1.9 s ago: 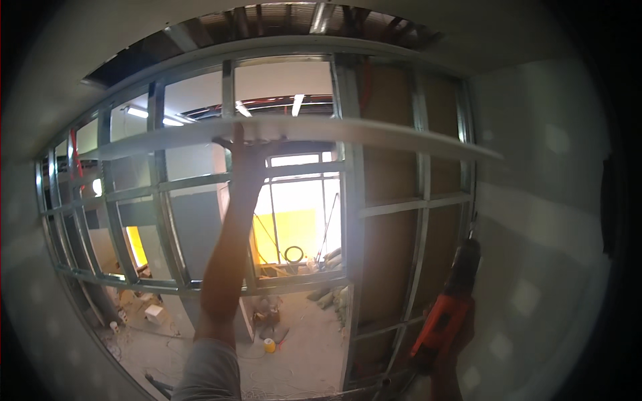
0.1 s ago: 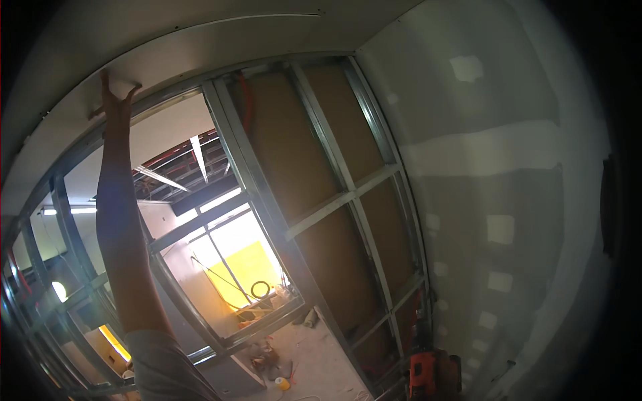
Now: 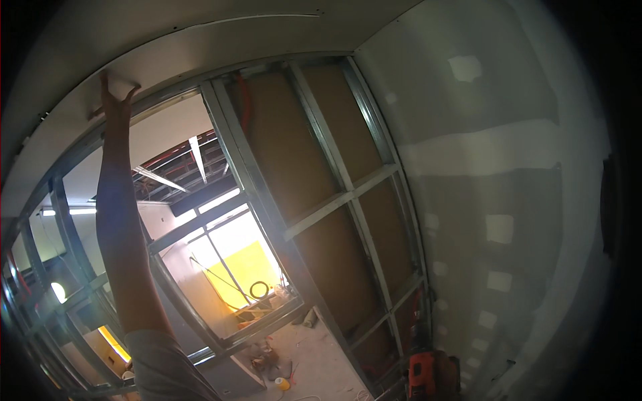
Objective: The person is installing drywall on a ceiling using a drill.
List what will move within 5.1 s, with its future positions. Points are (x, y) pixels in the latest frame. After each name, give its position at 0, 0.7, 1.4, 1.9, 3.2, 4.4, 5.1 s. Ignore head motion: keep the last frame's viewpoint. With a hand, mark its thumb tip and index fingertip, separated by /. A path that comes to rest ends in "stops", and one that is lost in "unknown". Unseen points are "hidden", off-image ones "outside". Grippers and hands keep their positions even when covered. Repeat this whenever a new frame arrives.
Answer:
orange and black cordless drill: (429, 373) (425, 371) (421, 365) (405, 352) (428, 310) (405, 334) (411, 331)
long drywall strip: (160, 62) (149, 64) (154, 68) (133, 73) (147, 65) (177, 59) (163, 62)
left hand: (104, 75)/(110, 73) (105, 75)/(107, 73) (113, 63)/(112, 79) (131, 60)/(86, 105) (146, 49)/(97, 74) (197, 41)/(125, 52) (212, 37)/(140, 45)
right hand: (425, 373)/(429, 357) (420, 371)/(421, 362) (427, 362)/(417, 365) (403, 363)/(405, 352) (443, 291)/(435, 294) (414, 324)/(405, 325) (413, 328)/(410, 326)

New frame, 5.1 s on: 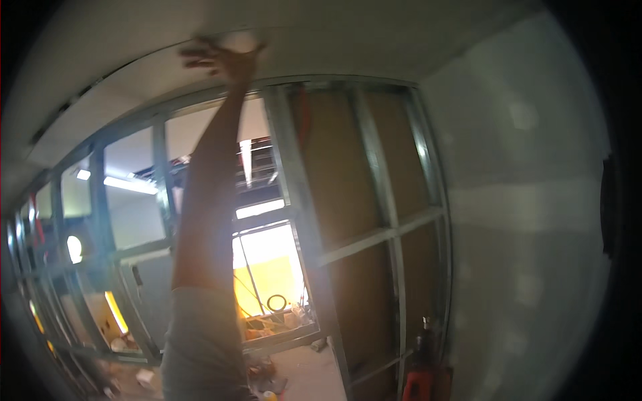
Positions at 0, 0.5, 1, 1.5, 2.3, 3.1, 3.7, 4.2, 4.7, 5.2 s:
orange and black cordless drill: (419, 379) (432, 359) (384, 233) (344, 200) (289, 126) (251, 83) (247, 82) (249, 78) (244, 79) (239, 78)
long drywall strip: (216, 60) (207, 65) (194, 68) (210, 61) (207, 62) (202, 63) stops
left hand: (269, 43)/(194, 38) (257, 41)/(180, 43) (244, 44)/(174, 40) (254, 42)/(184, 39) (263, 45)/(194, 37) (244, 33)/(194, 31) (251, 40)/(192, 31) (223, 41)/(196, 32) (230, 40)/(197, 34) (230, 38)/(192, 34)
right hand: (422, 376)/(420, 374) (441, 344)/(438, 339) (396, 230)/(394, 187) (363, 209)/(355, 157) (307, 135)/(285, 90) (270, 82)/(244, 55) (261, 88)/(236, 55) (261, 85)/(239, 52) (262, 79)/(239, 59) (254, 78)/(229, 63)

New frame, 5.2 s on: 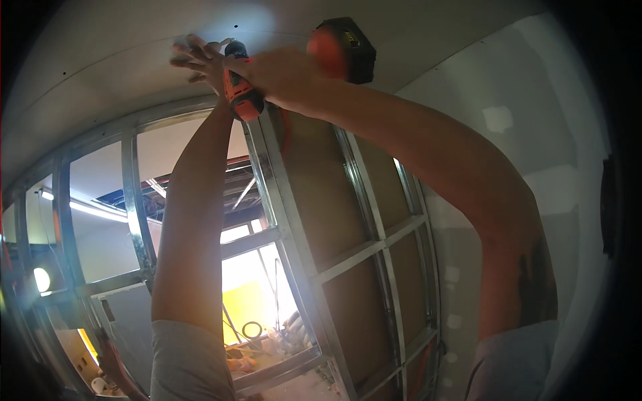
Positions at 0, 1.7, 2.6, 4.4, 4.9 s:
orange and black cordless drill: (244, 84) outside (378, 112) hidden (342, 63)
right hand: (259, 85)/(235, 66) outside (363, 122)/(364, 126) unknown

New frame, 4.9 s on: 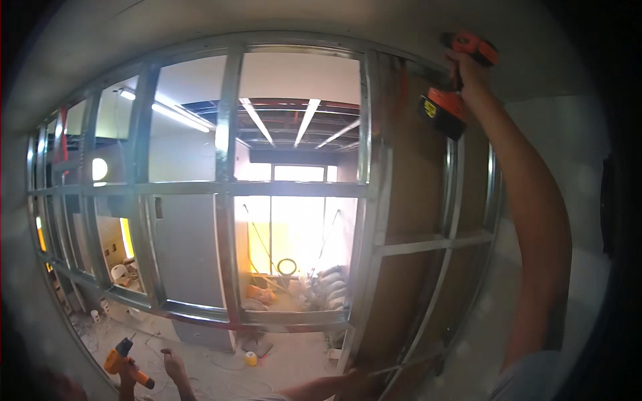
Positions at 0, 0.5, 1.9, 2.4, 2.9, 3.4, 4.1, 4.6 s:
orange and black cordless drill: (468, 52) (466, 63) (393, 65) (363, 72) (369, 68) (369, 66) (367, 68) (357, 80)
left hand: (363, 373)/(364, 369) (349, 288)/(358, 285) (344, 7)/(345, 6) (350, 5)/(333, 4) (350, 4)/(351, 9) (351, 6)/(351, 11) (354, 7)/(353, 12) (346, 26)/(348, 28)
right hand: (446, 54)/(448, 57) (447, 55)/(448, 61) (375, 58)/(377, 57) (366, 85)/(382, 45) (384, 79)/(377, 37) (379, 74)/(378, 35) (380, 73)/(370, 39) (367, 85)/(361, 52)

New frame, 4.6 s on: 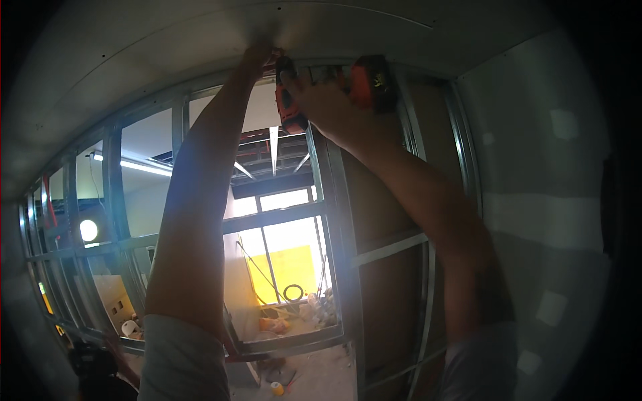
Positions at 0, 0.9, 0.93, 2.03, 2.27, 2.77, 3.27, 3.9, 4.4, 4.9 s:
orange and black cordless drill: (292, 98) (302, 94) (299, 96) (289, 92) (290, 88) (321, 155) outside outside hidden hidden
drywall screw: hidden (290, 46) (287, 48) (277, 50) hidden hidden hidden hidden hidden hidden
left hand: (278, 46)/(281, 48) (270, 31)/(248, 20) (275, 24)/(247, 5) (237, 2)/(242, 13) (242, 4)/(248, 13) outside/(226, 24) (426, 360)/(432, 337) outside outside (385, 392)/(385, 392)
right hand: (305, 100)/(288, 71) (305, 92)/(292, 71) (309, 92)/(296, 71) (301, 98)/(280, 67) (295, 87)/(282, 67) (339, 160)/(319, 125) (445, 399)/(454, 381) outside unknown

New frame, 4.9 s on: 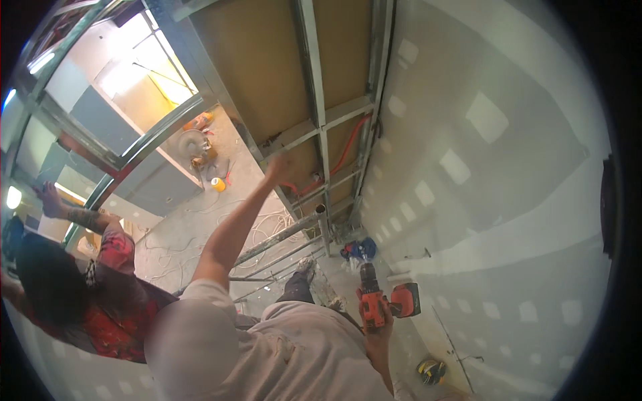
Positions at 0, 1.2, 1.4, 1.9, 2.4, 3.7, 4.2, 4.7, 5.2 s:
orange and black cordless drill: (376, 303) (383, 332) (372, 297) (367, 243) (367, 229) (392, 126) hidden hidden hidden
drywall screw: hidden hidden hidden (326, 161) (322, 150) (379, 14) hidden hidden hidden
left hand: (290, 163)/(291, 163) (285, 141)/(285, 140) (328, 175)/(331, 171) (314, 154)/(316, 152) (315, 146)/(317, 145) unknown
right hand: (387, 303)/(380, 289) (386, 334)/(388, 324) (370, 307)/(383, 291) (352, 245)/(368, 234) (352, 232)/(369, 221) (372, 120)/(395, 113) unknown

